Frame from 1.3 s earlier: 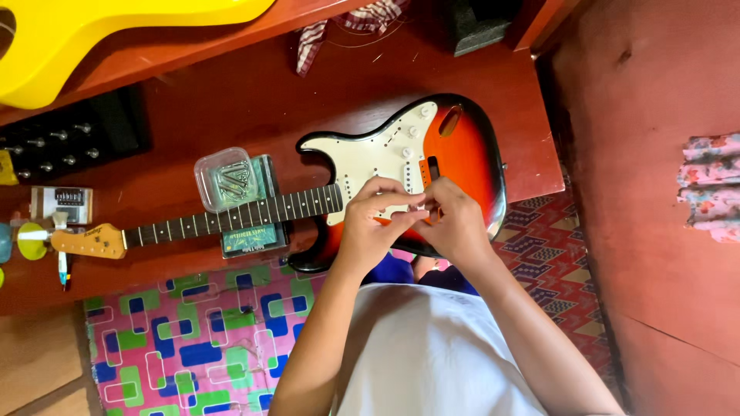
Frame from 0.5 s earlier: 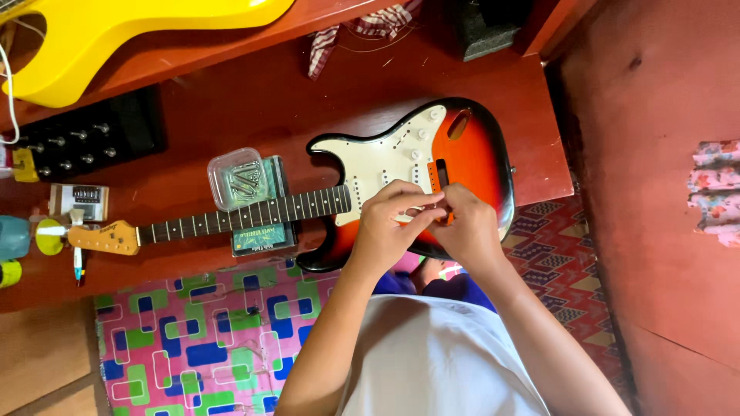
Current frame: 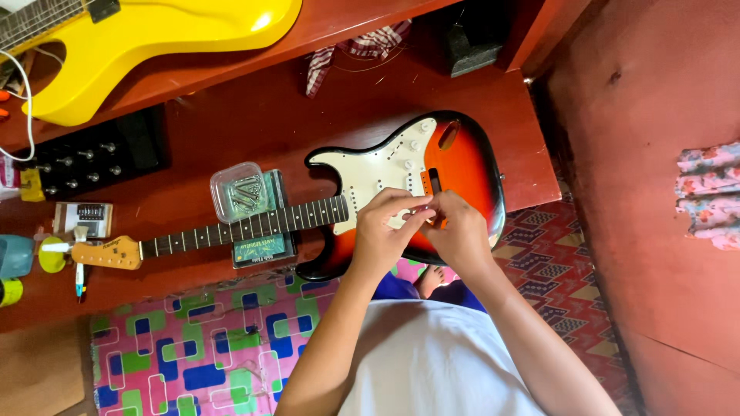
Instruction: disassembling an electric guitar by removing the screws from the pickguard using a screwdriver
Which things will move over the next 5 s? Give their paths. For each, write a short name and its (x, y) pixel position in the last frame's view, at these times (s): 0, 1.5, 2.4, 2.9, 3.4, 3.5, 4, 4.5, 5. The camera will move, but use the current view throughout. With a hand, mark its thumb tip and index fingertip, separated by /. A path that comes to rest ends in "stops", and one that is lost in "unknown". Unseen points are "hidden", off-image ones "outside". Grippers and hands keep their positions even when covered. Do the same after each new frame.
red-handled screwdriver: (430, 210) (225, 235) (222, 222) (243, 212) (304, 202) (308, 201) (316, 167) (366, 128) (361, 135)
small metal screw: hidden hidden hidden (340, 166) (341, 154) (342, 155) (335, 144) (337, 158) (340, 153)
left hand: (431, 211)/(431, 198) (234, 233)/(232, 226) (225, 223)/(229, 214) (247, 215)/(248, 207) (311, 202)/(310, 196) (316, 199)/(314, 194) (319, 174)/(320, 159) (333, 159)/(334, 143) (336, 158)/(339, 154)
right hand: (424, 222)/(426, 211) (276, 240)/(277, 240) (274, 201)/(280, 200) (337, 170)/(340, 167) (339, 156)/(347, 156) (339, 157)/(347, 157) (343, 151)/(337, 147) (354, 128)/(353, 138) (350, 133)/(351, 138)

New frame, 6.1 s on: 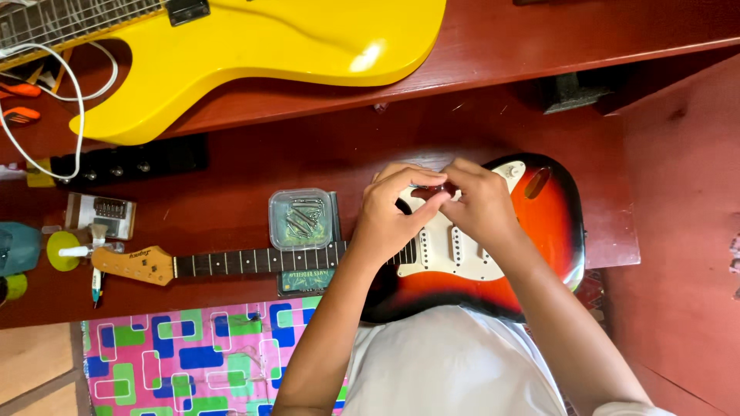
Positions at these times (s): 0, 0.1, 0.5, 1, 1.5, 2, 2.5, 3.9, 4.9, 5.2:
red-handled screwdriver: (432, 191) (440, 191) (439, 181) (442, 170) (434, 173) (438, 186) (404, 191) (262, 241) (253, 240) (266, 245)
left hand: (447, 195)/(444, 179) (447, 195)/(442, 181) (445, 190)/(439, 171) (446, 174)/(446, 157) (438, 177)/(440, 163) (446, 191)/(450, 172) (410, 195)/(417, 175) (265, 243)/(275, 231) (258, 237)/(271, 226) (288, 242)/(292, 237)
right hand: (433, 189)/(444, 196) (432, 191)/(443, 194) (425, 187)/(445, 180) (432, 183)/(441, 172) (430, 187)/(432, 178) (438, 191)/(439, 187) (394, 211)/(403, 199) (312, 226)/(318, 228) (303, 231)/(310, 221) (289, 245)/(296, 244)

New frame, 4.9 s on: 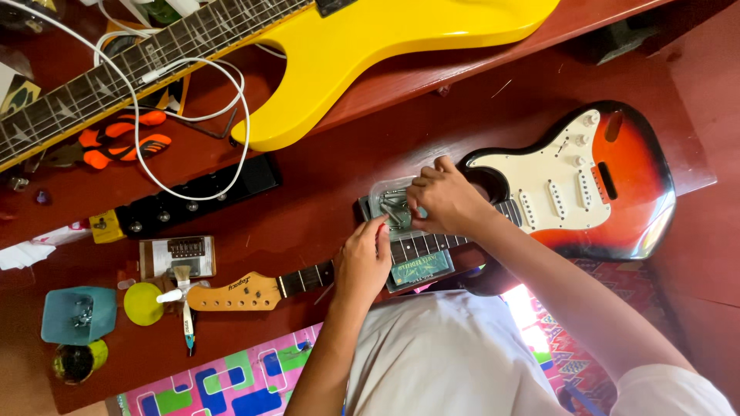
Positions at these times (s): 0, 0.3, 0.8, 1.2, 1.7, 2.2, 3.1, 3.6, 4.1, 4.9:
red-handled screwdriver: (377, 235) (406, 231) (508, 227) (593, 208) (561, 195) (556, 195) (618, 130) (682, 111) (662, 121) (648, 103)
small metal screw: hidden (432, 222) (547, 227) (636, 208) (601, 135) (559, 133) (575, 131) (586, 130) (585, 124) hidden
left hand: (386, 230)/(389, 218) (429, 223)/(430, 218) (545, 230)/(544, 223) (627, 212)/(619, 210) (588, 188)/(582, 186) (578, 194)/(575, 190) (635, 122)/(626, 110) (583, 131)/(587, 120) (581, 129)/(587, 121) (657, 96)/(665, 78)
right hand: (414, 219)/(420, 207) (429, 226)/(438, 223) (563, 231)/(563, 229) (645, 210)/(648, 204) (603, 137)/(604, 139) (566, 132)/(565, 134) (624, 151)/(608, 134) (675, 104)/(661, 110) (658, 117)/(644, 120) (615, 118)/(628, 120)

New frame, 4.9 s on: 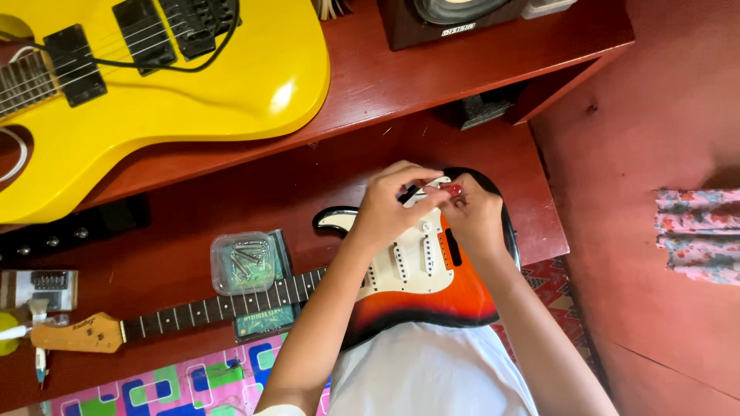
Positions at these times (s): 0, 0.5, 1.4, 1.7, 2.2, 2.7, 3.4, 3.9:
red-handled screwdriver: (449, 190) (438, 182) (439, 183) (445, 182) (443, 182) (446, 183) (251, 241) (205, 293)
left hand: (435, 190)/(440, 174) (446, 193)/(448, 171) (450, 185)/(448, 170) (456, 189)/(454, 170) (456, 191)/(457, 172) (455, 191)/(455, 177) (266, 239)/(275, 227) (212, 294)/(212, 289)
right hand: (438, 194)/(449, 198) (446, 189)/(446, 195) (437, 190)/(443, 181) (444, 188)/(446, 182) (447, 191)/(448, 188) (448, 197)/(448, 193) (348, 251)/(343, 241) (253, 266)/(260, 271)

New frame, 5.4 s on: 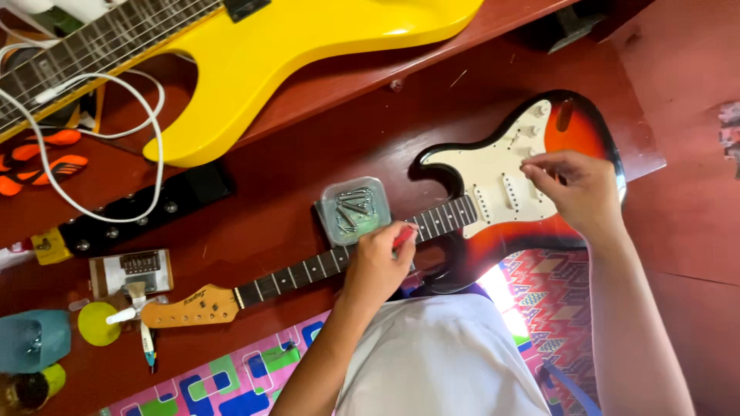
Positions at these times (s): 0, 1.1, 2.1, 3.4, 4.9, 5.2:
red-handled screwdriver: (402, 237) (500, 243) (603, 209) (567, 213) (580, 199) (581, 200)
small metal screw: (523, 166) (517, 218) (540, 224) (528, 220) hidden hidden
left hand: (410, 237)/(414, 230) (514, 239)/(504, 224) (544, 224)/(546, 203) (524, 219)/(532, 212) (602, 206)/(610, 188) (605, 204)/(606, 191)
right hand: (516, 174)/(519, 166) (522, 225)/(520, 221) (585, 216)/(576, 226) (561, 215)/(563, 221) (571, 213)/(571, 201) (564, 210)/(566, 200)

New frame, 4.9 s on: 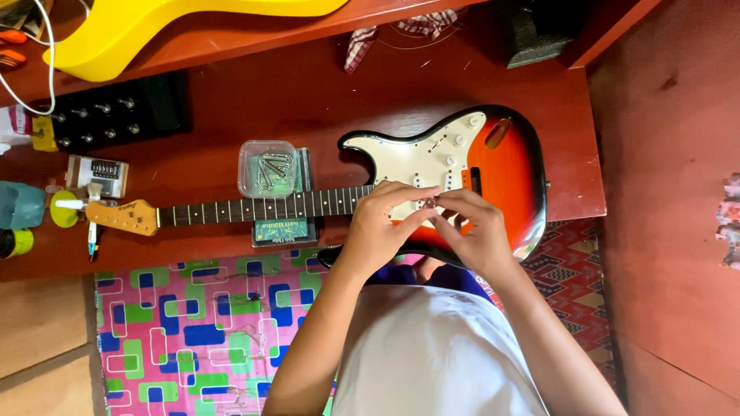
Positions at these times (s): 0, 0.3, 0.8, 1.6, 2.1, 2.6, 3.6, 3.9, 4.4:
red-handled screwdriver: (429, 203) (431, 205) (434, 209) (435, 211) (432, 210) (432, 211) (248, 173) (194, 158) (197, 177)
left hand: (433, 212)/(439, 195) (435, 211)/(436, 197) (433, 217)/(441, 204) (441, 216)/(445, 201) (438, 213)/(443, 202) (438, 222)/(441, 204) (259, 173)/(270, 154) (205, 157)/(214, 139) (203, 176)/(212, 163)
right hand: (433, 219)/(432, 207) (430, 216)/(430, 205) (433, 221)/(435, 213) (433, 219)/(430, 210) (432, 219)/(434, 212) (435, 222)/(438, 218) (411, 224)/(420, 227) (389, 212)/(401, 229) (283, 182)/(283, 180)

